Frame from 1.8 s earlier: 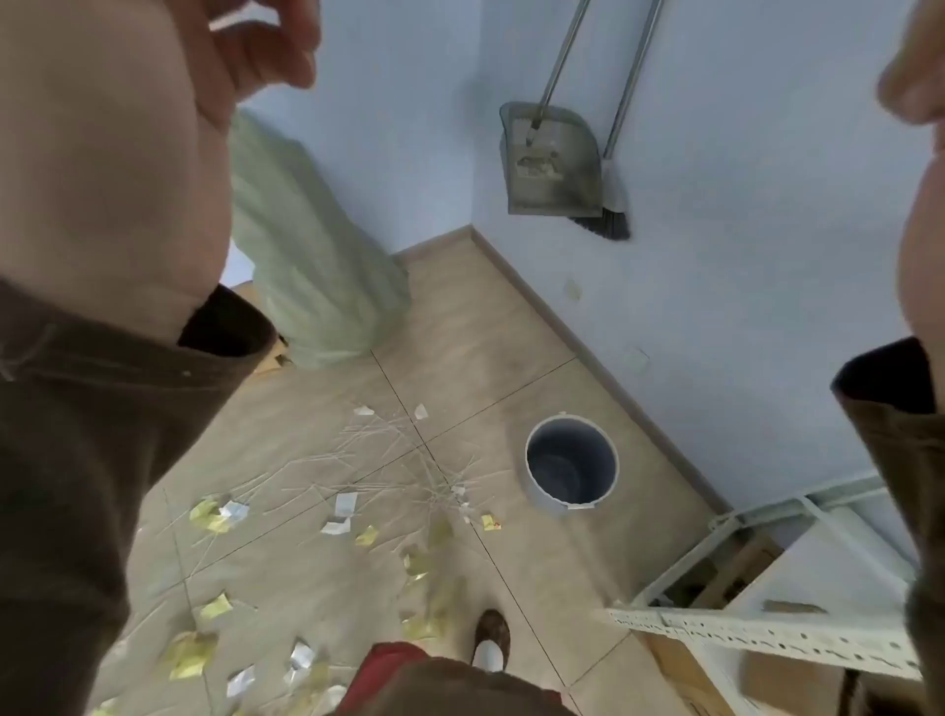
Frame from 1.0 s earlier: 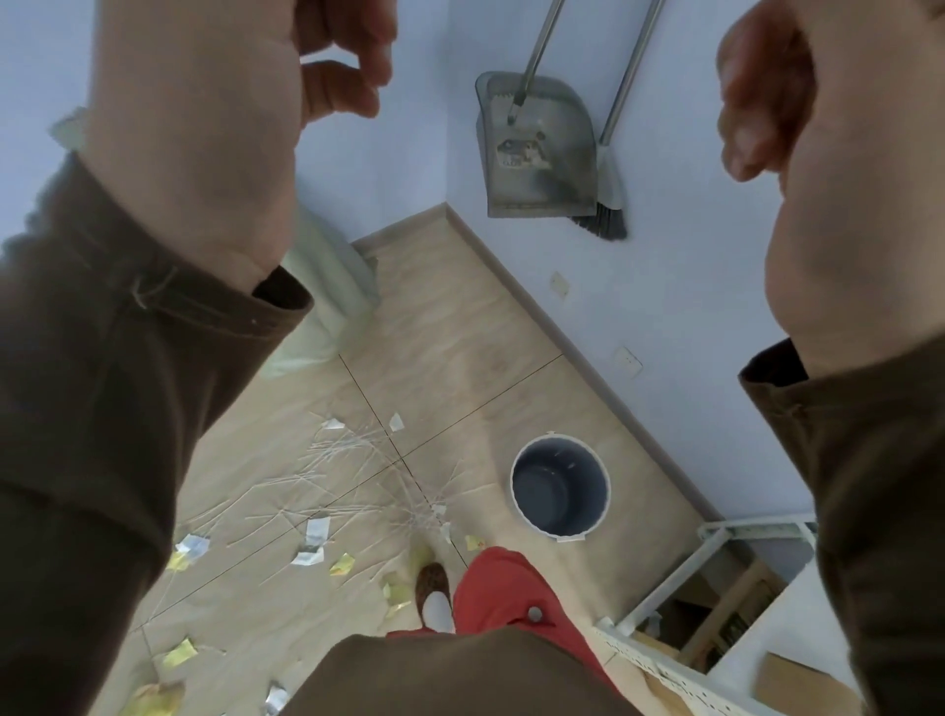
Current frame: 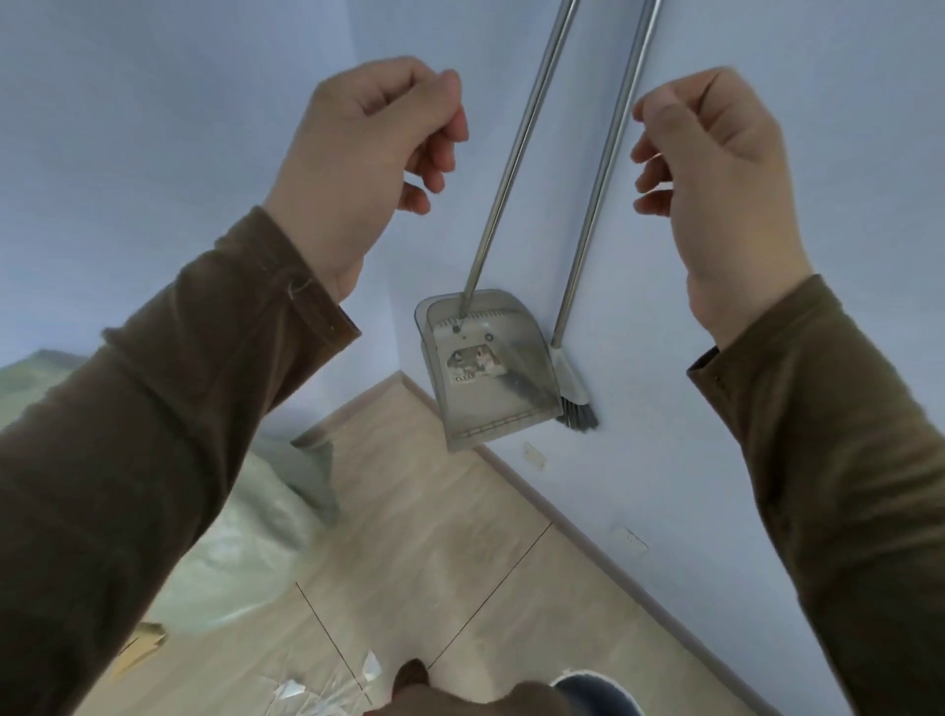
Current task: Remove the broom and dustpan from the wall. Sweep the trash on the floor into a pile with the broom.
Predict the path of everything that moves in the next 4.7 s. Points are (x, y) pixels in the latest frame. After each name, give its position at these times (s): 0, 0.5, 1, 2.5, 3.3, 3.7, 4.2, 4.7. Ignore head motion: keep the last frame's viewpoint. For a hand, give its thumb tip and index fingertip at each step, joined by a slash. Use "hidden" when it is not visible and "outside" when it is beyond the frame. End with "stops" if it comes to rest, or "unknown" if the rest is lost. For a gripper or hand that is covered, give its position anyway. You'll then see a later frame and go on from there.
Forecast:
grey broom with metal handle: (598, 199) (598, 199) (617, 150) (530, 389) (461, 577) (411, 704) outside outside
translucent long-handled dustpan: (481, 354) (481, 354) (478, 330) (456, 495) (416, 686) outside outside outside
left hand: (452, 89)/(460, 140) outside outside (438, 340)/(451, 333) outside outside unknown
right hand: (659, 112)/(635, 126) outside outside (557, 240)/(533, 275) (504, 693)/(499, 715) outside outside unknown

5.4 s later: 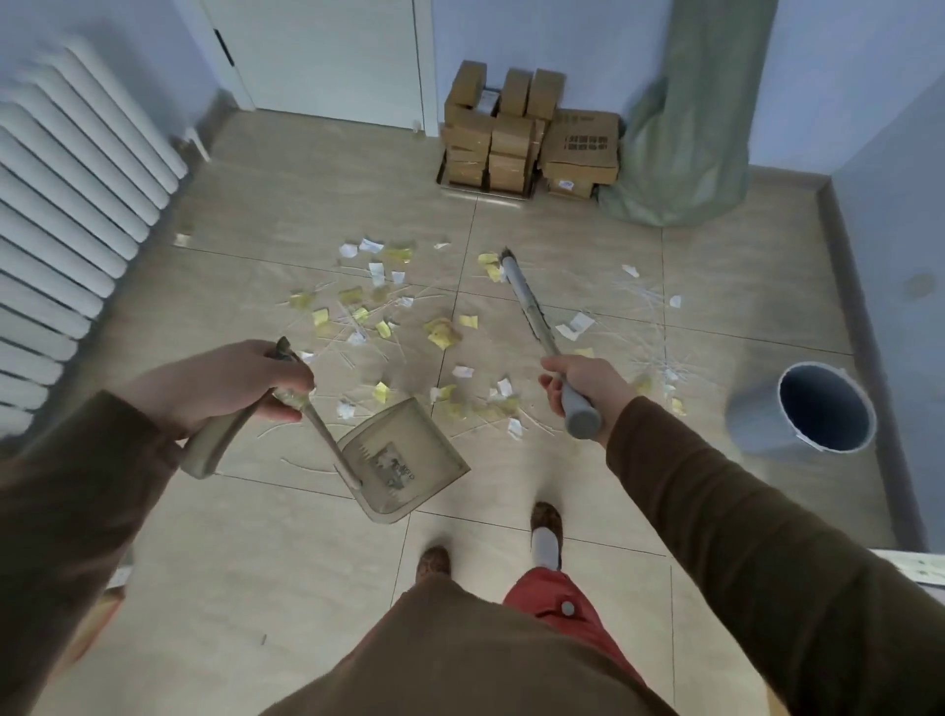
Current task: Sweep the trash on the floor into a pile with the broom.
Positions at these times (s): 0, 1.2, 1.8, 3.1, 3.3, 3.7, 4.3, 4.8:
grey broom with metal handle: (549, 347) (461, 397) (438, 407) (404, 321) (409, 309) (372, 341) (221, 311) (293, 251)
translucent long-handled dustpan: (396, 462) (360, 504) (370, 506) stops
yellow and white paper scraps and sticks: (450, 340) (450, 340) (450, 340) (410, 269) (399, 253) (376, 278) (336, 238) (332, 205)
left hand: (317, 395)/(304, 394) (231, 553)/(229, 531) (229, 539)/(211, 540) (310, 363)/(312, 361) (331, 379)/(337, 376) (326, 410)/(331, 408) (287, 386)/(294, 384) (283, 323)/(289, 326)
right hand: (541, 362)/(541, 376) (466, 420)/(470, 438) (447, 436)/(455, 450) (429, 331)/(426, 336) (452, 317)/(447, 325) (407, 337)/(403, 342) (251, 309)/(251, 314) (321, 253)/(324, 261)

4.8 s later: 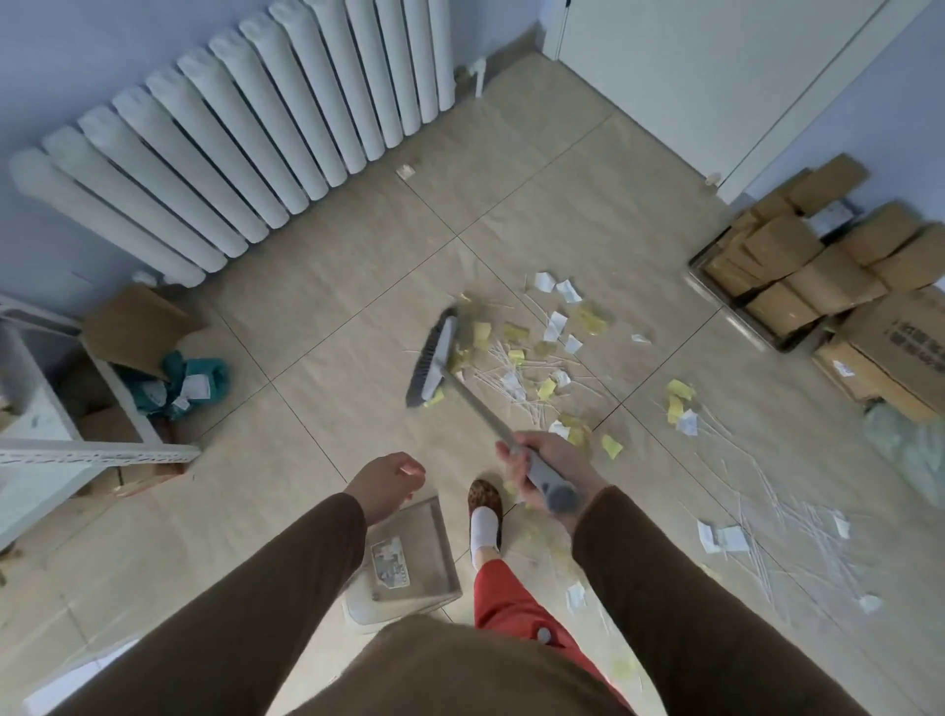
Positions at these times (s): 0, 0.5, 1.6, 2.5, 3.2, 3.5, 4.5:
grey broom with metal handle: (480, 410) (494, 337) (574, 236) (737, 331) (803, 482) outside outside
yellow and white paper scraps and sticks: (561, 384) (594, 391) (597, 350) (693, 405) (730, 442) (824, 548) (786, 627)
left hand: (417, 480)/(421, 479) (424, 398)/(430, 399) (488, 274)/(492, 277) (590, 322)/(594, 326) (663, 378)/(662, 382) (739, 458)/(734, 459) (808, 690)/(808, 688)
right hand: (508, 442)/(505, 444) (533, 369)/(525, 371) (591, 264)/(579, 271) (745, 374)/(727, 373) (806, 523)/(791, 516) outside/(934, 636) outside

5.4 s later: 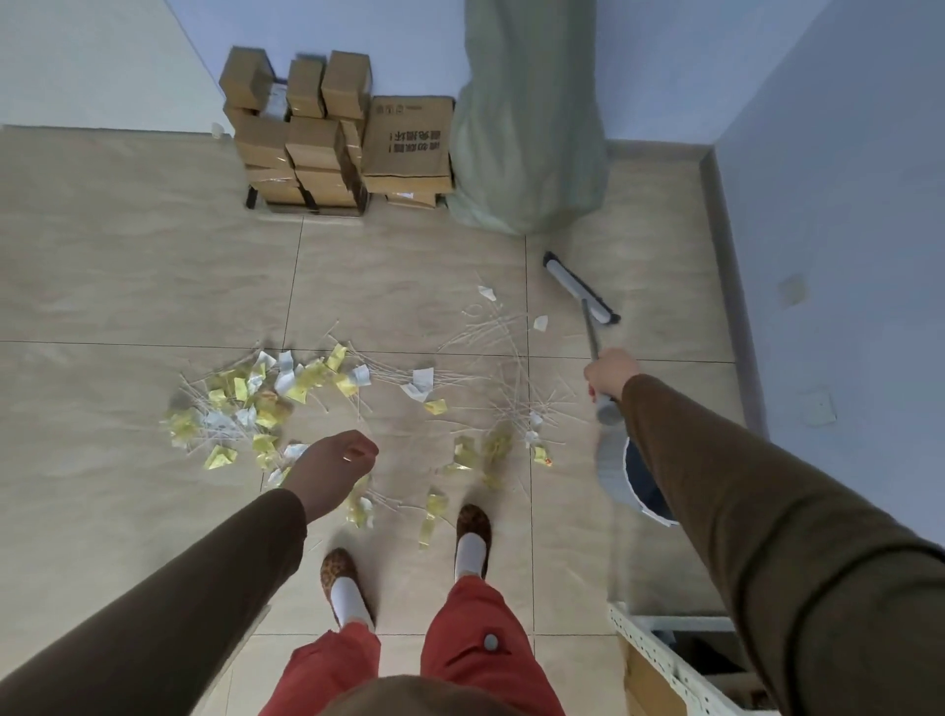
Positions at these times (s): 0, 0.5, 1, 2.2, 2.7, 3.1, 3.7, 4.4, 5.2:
grey broom with metal handle: (594, 343) (497, 430) (580, 482) (454, 577) (405, 692) (518, 666) (396, 684) outside outside
yellow and white paper scraps and sticks: (325, 406) (326, 408) (311, 423) (294, 429) (284, 441) (303, 431) (280, 438) (282, 438) (234, 441)
left hand: (368, 456)/(376, 456) (394, 471)/(402, 469) (373, 565)/(381, 561) (310, 587)/(320, 580) (221, 661)/(232, 656) (247, 659)/(258, 652) (240, 653)/(252, 647) (192, 675)/(201, 671) (97, 678)/(112, 673)
right hand: (594, 373)/(592, 381) (514, 492)/(506, 464) (591, 580)/(593, 538) (504, 689)/(508, 636) outside (498, 715)/(506, 693) outside outside outside

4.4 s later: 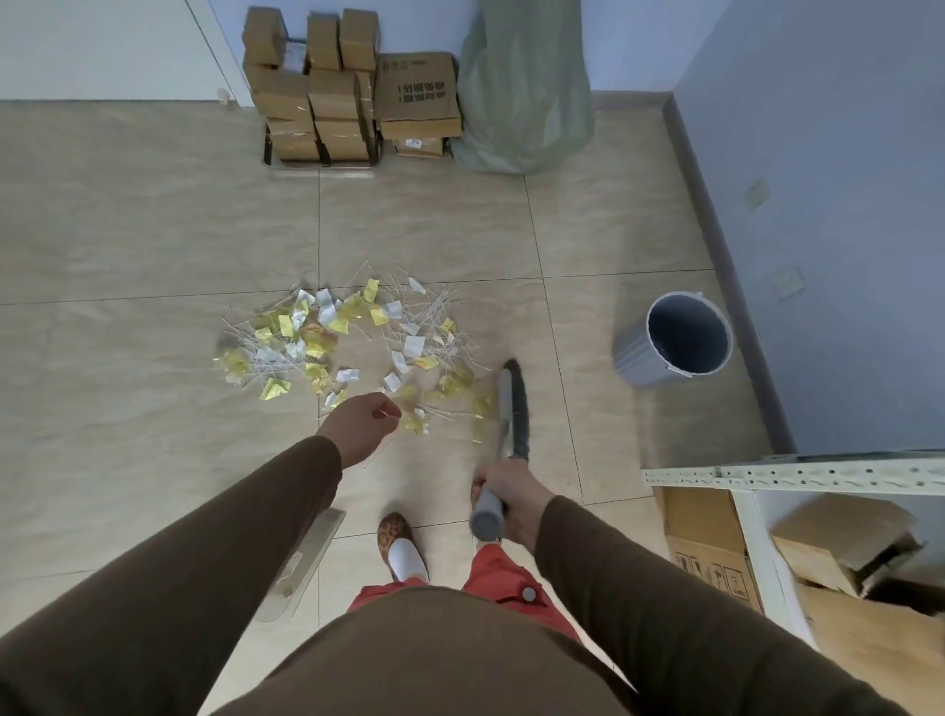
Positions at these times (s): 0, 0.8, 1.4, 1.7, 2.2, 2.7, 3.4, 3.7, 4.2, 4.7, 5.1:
grey broom with metal handle: (502, 450) (458, 452) (419, 363) (439, 321) (282, 348) (262, 284) (235, 219) (314, 230) (341, 251) (277, 460) (207, 587)
yellow and white paper scraps and sticks: (347, 347) (320, 338) (320, 329) (329, 317) (328, 321) (342, 310) (378, 299) (376, 301) (382, 310) stops
left hand: (393, 419)/(398, 418) (318, 428)/(327, 427) (295, 426)/(306, 425) (309, 420)/(317, 416) (297, 415)/(304, 412) (236, 402)/(245, 399) (239, 350)/(250, 351) (266, 341)/(275, 340) (246, 336)/(254, 334) (60, 523)/(77, 511) outside
right hand: (480, 481)/(484, 474) (515, 490)/(504, 470) (444, 342)/(444, 346) (484, 320)/(466, 318) (307, 347)/(311, 349) (298, 276)/(298, 285) (274, 225)/(269, 236) (329, 229)/(327, 245) (410, 292)/(410, 305) (341, 524)/(342, 531) (276, 657)/(287, 651)

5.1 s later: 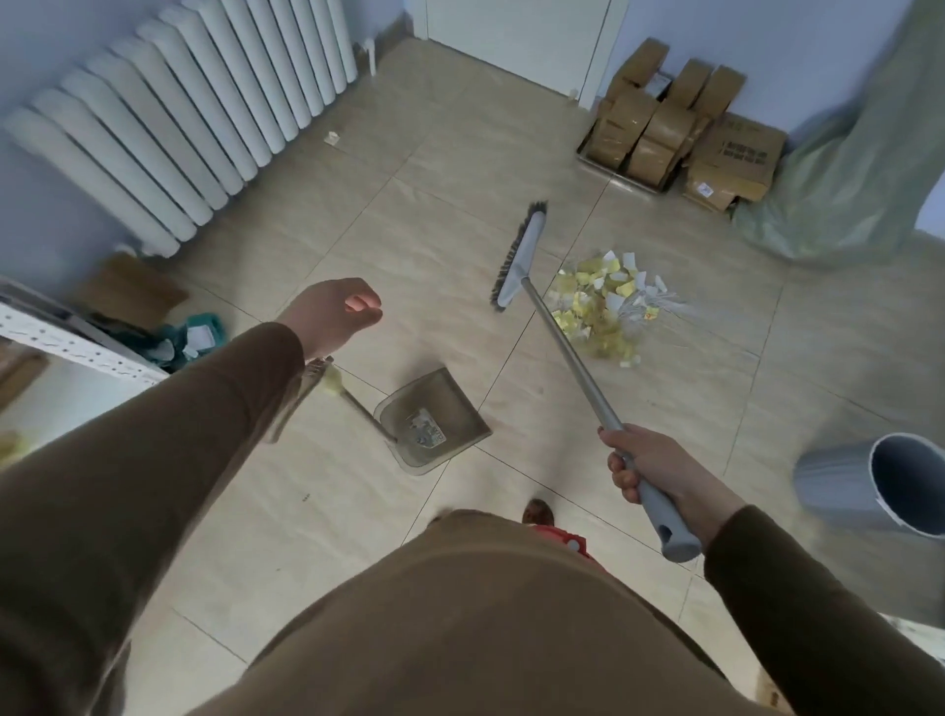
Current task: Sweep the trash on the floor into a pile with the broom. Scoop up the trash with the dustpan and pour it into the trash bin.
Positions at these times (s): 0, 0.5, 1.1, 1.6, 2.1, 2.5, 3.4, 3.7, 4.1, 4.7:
grey broom with metal handle: (576, 366) (536, 435) (645, 377) (772, 311) (760, 269) (711, 298) (756, 231) (700, 220) (704, 283) (758, 274)
translucent long-handled dustpan: (427, 422) (415, 439) (449, 411) (500, 366) (536, 347) (563, 330) stops
yellow and white paper scraps and sticks: (605, 303) (605, 303) (605, 303) (605, 303) (605, 303) (597, 305) (596, 279) (581, 286) (564, 313) (583, 309)
left hand: (375, 318)/(376, 315) (334, 435)/(315, 416) (416, 365)/(407, 363) (536, 272)/(523, 274) (629, 206)/(619, 210) (686, 197)/(678, 201) (636, 202)/(628, 209) (628, 192)/(625, 191) (633, 188)/(626, 189) (635, 202)/(626, 214)
right hand: (600, 436)/(596, 442) (562, 501)/(561, 510) (644, 460)/(647, 452) (770, 375)/(776, 373) (768, 286)/(766, 288) (716, 337)/(711, 329) (767, 266)/(764, 263) (715, 245)/(712, 236) (752, 320)/(729, 308) (781, 315)/(776, 304)

